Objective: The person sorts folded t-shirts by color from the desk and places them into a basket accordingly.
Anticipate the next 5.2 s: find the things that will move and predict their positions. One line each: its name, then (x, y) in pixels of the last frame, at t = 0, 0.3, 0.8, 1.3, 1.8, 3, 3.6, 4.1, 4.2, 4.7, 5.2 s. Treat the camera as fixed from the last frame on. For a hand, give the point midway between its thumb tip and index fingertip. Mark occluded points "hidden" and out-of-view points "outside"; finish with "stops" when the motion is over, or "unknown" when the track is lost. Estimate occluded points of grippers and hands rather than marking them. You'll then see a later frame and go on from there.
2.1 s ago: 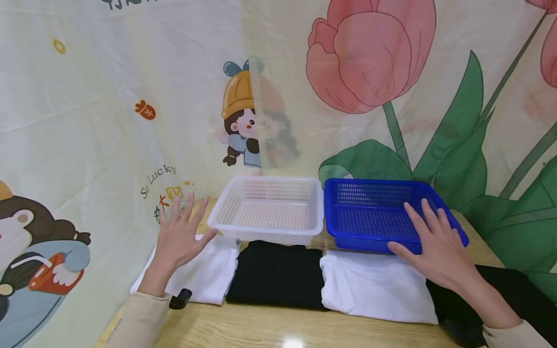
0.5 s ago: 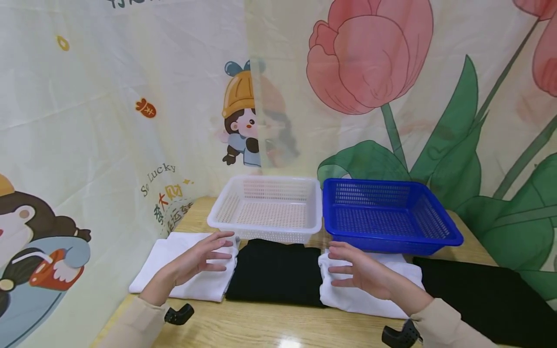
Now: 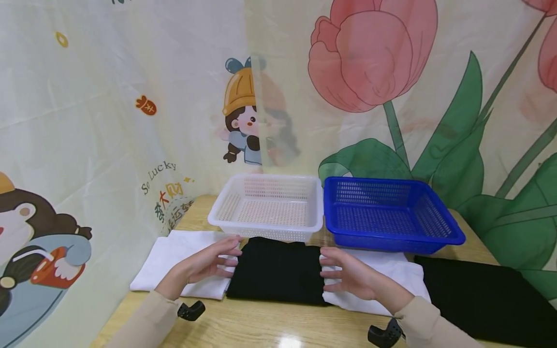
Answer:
folded black t-shirt: (277, 272) (277, 272) (277, 272) (274, 268) (274, 268) (266, 236) (267, 201) (266, 198) (266, 198) (266, 203) (268, 204)
left hand: (235, 242) (237, 244) (242, 245) (248, 252) (253, 256) (239, 223) (241, 190) (243, 188) (244, 189) (245, 195) (248, 197)
right hand: (321, 252) (323, 252) (317, 256) (301, 259) (297, 261) (296, 225) (292, 191) (290, 191) (290, 192) (286, 197) (289, 199)

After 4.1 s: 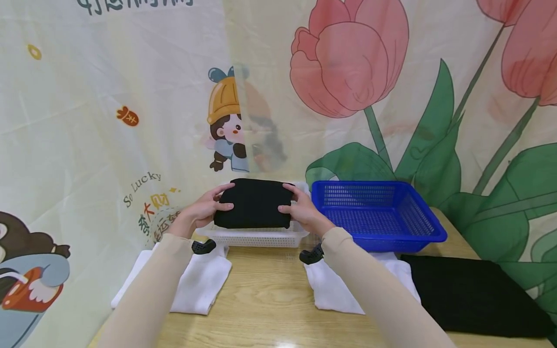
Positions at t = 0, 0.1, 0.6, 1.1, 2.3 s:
folded black t-shirt: (254, 204) (254, 205) (254, 210) (256, 211) (259, 215)
left hand: (231, 195) (231, 196) (233, 202) (236, 204) (236, 213)
right hand: (278, 196) (278, 197) (274, 202) (278, 205) (279, 210)

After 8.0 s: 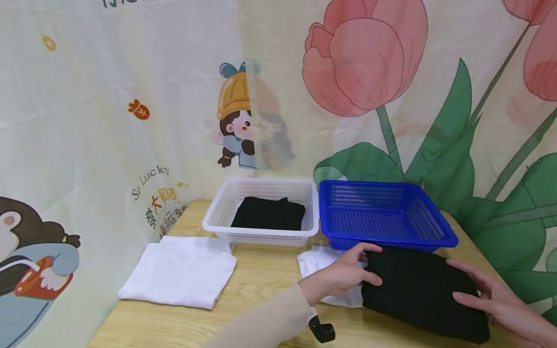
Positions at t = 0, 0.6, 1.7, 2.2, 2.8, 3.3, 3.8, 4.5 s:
folded black t-shirt: (421, 291) (352, 282) (278, 208) (269, 204) (268, 206) (267, 210) stops
left hand: (381, 268) (317, 258) (252, 193) (245, 190) (246, 195) (244, 205) (243, 201) (269, 201)
right hand: (448, 271) (383, 263) (305, 199) (292, 194) (289, 199) (287, 207) (288, 204) (351, 198)

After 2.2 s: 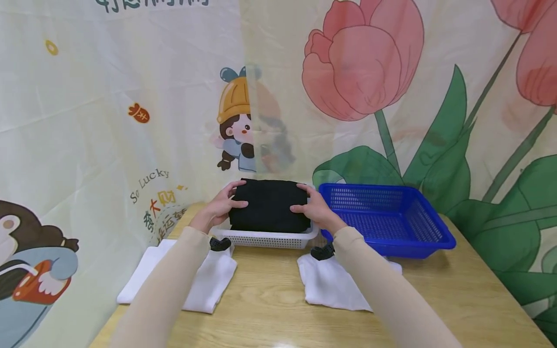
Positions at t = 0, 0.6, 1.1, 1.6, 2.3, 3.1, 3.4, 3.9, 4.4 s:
folded white t-shirt: (341, 283) (341, 283) (341, 283) (341, 283) (341, 283) (341, 283) (341, 283) (341, 283) (369, 276)
left hand: (245, 192) (246, 198) (243, 207) (243, 204) (269, 203) (293, 255) (297, 263) (303, 264) (317, 268)
right hand: (292, 196) (288, 201) (286, 209) (288, 206) (350, 200) (401, 266) (416, 273) (415, 276) (397, 274)

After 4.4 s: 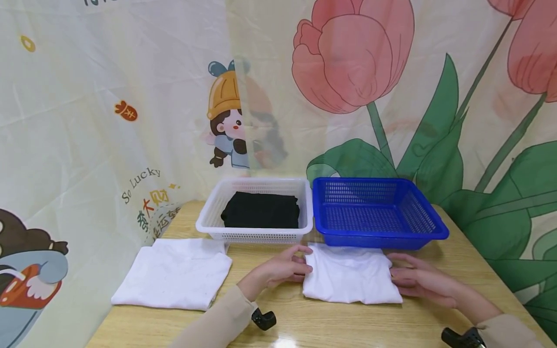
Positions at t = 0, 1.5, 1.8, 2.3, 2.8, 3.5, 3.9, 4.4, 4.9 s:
folded white t-shirt: (351, 275) (350, 278) (356, 280) (380, 273) (391, 239) (381, 203) (377, 204) (376, 208) (372, 208)
left hand: (311, 263) (318, 270) (320, 271) (336, 263) (347, 230) (346, 198) (345, 200) (347, 203) (344, 205)
right hand: (391, 266) (379, 272) (388, 273) (413, 261) (429, 226) (411, 194) (404, 197) (399, 202) (397, 203)

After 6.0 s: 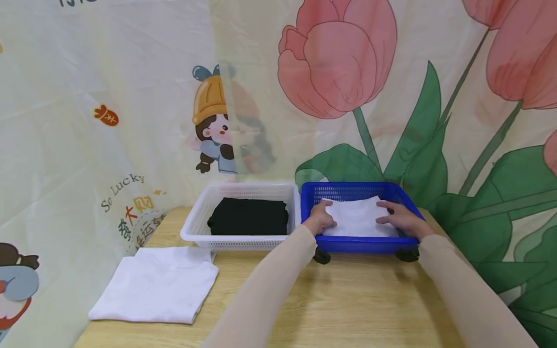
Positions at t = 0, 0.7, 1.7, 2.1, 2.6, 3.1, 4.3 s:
folded white t-shirt: (158, 283) (158, 283) (158, 283) (158, 283) (158, 283) (158, 283) (179, 294)
left hand: (332, 215) (331, 206) (194, 234) (156, 249) (133, 260) (137, 265) (153, 276)
right hand: (377, 213) (383, 206) (326, 254) (282, 272) (244, 280) (232, 278) (217, 278)

